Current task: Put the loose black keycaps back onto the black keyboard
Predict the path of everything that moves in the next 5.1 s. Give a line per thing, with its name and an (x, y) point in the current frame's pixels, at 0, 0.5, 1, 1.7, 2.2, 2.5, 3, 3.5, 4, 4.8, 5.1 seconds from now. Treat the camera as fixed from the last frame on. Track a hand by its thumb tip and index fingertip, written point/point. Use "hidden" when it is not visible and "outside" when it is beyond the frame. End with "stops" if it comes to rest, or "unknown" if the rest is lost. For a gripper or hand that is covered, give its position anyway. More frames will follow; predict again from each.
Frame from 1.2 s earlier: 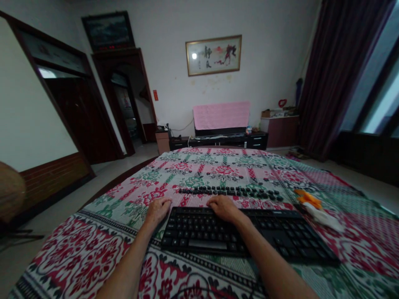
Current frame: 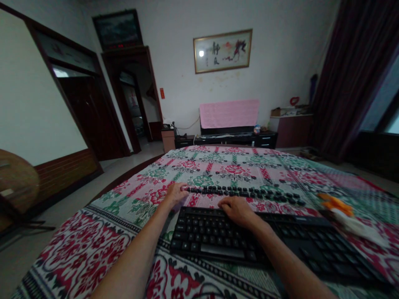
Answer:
black keycap: (185, 188) (188, 190) (186, 209) (187, 208) (188, 209) (187, 211) (188, 213) (188, 213) (188, 215) hidden hidden
left hand: (186, 192)/(188, 186) (187, 193)/(189, 192) (185, 213)/(189, 210) (184, 212)/(187, 205) (182, 209)/(187, 207) (182, 214)/(187, 210) (183, 216)/(185, 215) (182, 217)/(186, 217) (183, 213)/(185, 215) (181, 201)/(181, 203) (179, 199)/(179, 202)
right hand: (223, 205)/(220, 209) (224, 205)/(220, 210) (222, 206)/(216, 207) (193, 215)/(188, 213) (193, 213)/(189, 211) (192, 214)/(189, 211) (192, 215)/(188, 215) (192, 216)/(189, 216) (192, 214)/(189, 218) (193, 201)/(190, 204) (192, 190)/(194, 187)

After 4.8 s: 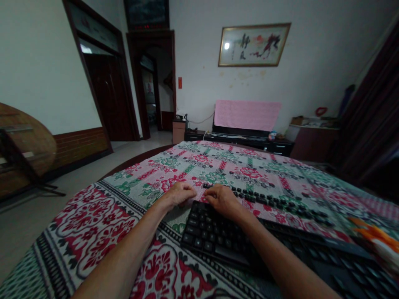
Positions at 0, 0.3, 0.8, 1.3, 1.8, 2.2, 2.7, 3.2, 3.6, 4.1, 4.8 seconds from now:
black keycap: (205, 185) (206, 184) (201, 191) (205, 195) (207, 192) (208, 206) (206, 209) (207, 210) (206, 209) hidden hidden
left hand: (195, 194)/(194, 197) (192, 192)/(191, 195) (200, 191)/(202, 188) (205, 192)/(205, 192) (207, 193)/(206, 188) (202, 196)/(202, 197) (205, 210)/(205, 210) (203, 210)/(205, 212) (203, 210)/(204, 212) (201, 200)/(200, 202) (199, 196)/(199, 198)
right hand: (208, 197)/(204, 199) (205, 186)/(206, 182) (204, 194)/(197, 195) (210, 198)/(203, 193) (209, 198)/(206, 194) (213, 212)/(210, 213) (212, 214)/(208, 214) (210, 208)/(214, 217) (211, 209)/(211, 214) (215, 194)/(213, 198) (209, 190)/(206, 187)

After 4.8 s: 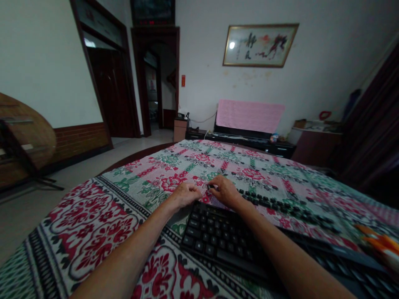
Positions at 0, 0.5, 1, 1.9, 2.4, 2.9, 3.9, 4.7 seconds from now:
black keycap: (209, 186) (207, 193) (208, 196) (213, 202) (217, 214) stops
left hand: (201, 196)/(200, 198) (206, 195)/(204, 199) (207, 195)/(203, 201) (213, 200)/(206, 205) (212, 215)/(213, 214) (210, 217)/(211, 217) (209, 216)/(210, 216) (210, 216)/(210, 221)
right hand: (211, 190)/(208, 186) (210, 199)/(206, 196) (215, 193)/(217, 201) (220, 205)/(213, 203) (221, 220)/(219, 219) (222, 219)/(220, 219) (222, 215)/(220, 219) (222, 215)/(220, 218)

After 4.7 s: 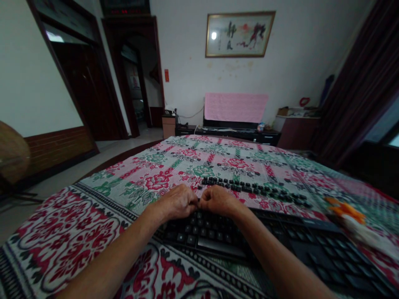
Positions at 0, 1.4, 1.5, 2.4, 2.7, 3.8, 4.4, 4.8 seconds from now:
black keycap: (198, 203) (202, 191) (201, 193) (201, 195) (200, 197) (203, 204) stops
left hand: (192, 207)/(192, 212) (200, 195)/(203, 192) (200, 195)/(203, 192) (198, 197)/(204, 194) (200, 198)/(204, 192) (201, 207)/(203, 206) (198, 208)/(201, 209) (199, 209)/(202, 210)
right hand: (203, 205)/(203, 208) (207, 196)/(201, 188) (207, 195)/(202, 189) (204, 200)/(203, 197) (207, 201)/(201, 199) (210, 208)/(206, 210) stops

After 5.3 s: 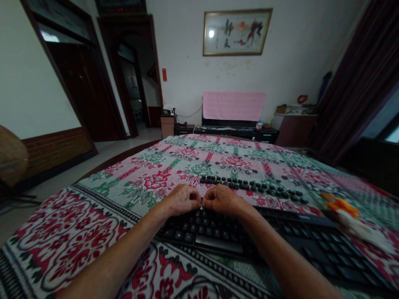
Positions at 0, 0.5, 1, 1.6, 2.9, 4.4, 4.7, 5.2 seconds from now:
black keycap: (203, 179) (203, 179) (203, 179) (200, 179) (208, 206) hidden hidden hidden
left hand: (199, 204)/(199, 205) (198, 203)/(200, 206) (187, 187)/(189, 190) (187, 188)/(191, 189) (205, 205)/(205, 207) (193, 190)/(196, 192) (192, 189)/(195, 191) (198, 193)/(201, 195)
right hand: (207, 204)/(207, 209) (208, 201)/(208, 208) (214, 182)/(210, 182) (203, 180)/(203, 179) (213, 211)/(211, 209) (213, 182)/(210, 179) (208, 181)/(207, 179) (213, 189)/(212, 187)

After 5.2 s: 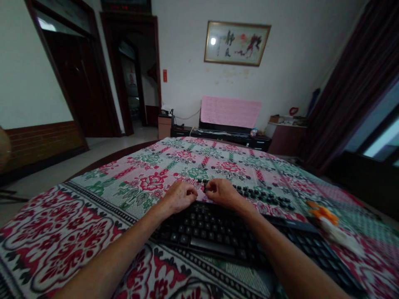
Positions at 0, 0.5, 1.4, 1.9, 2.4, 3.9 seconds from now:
black keycap: (206, 189) (213, 208) (211, 210) (211, 210) (211, 209) (215, 210)
left hand: (195, 196)/(197, 198) (206, 208)/(205, 210) (207, 212)/(210, 213) (207, 211)/(205, 215) (207, 208)/(205, 214) (212, 208)/(215, 208)
right hand: (209, 194)/(208, 191) (219, 214)/(213, 213) (217, 211)/(214, 214) (215, 210)/(216, 215) (215, 210)/(216, 215) (221, 213)/(218, 214)

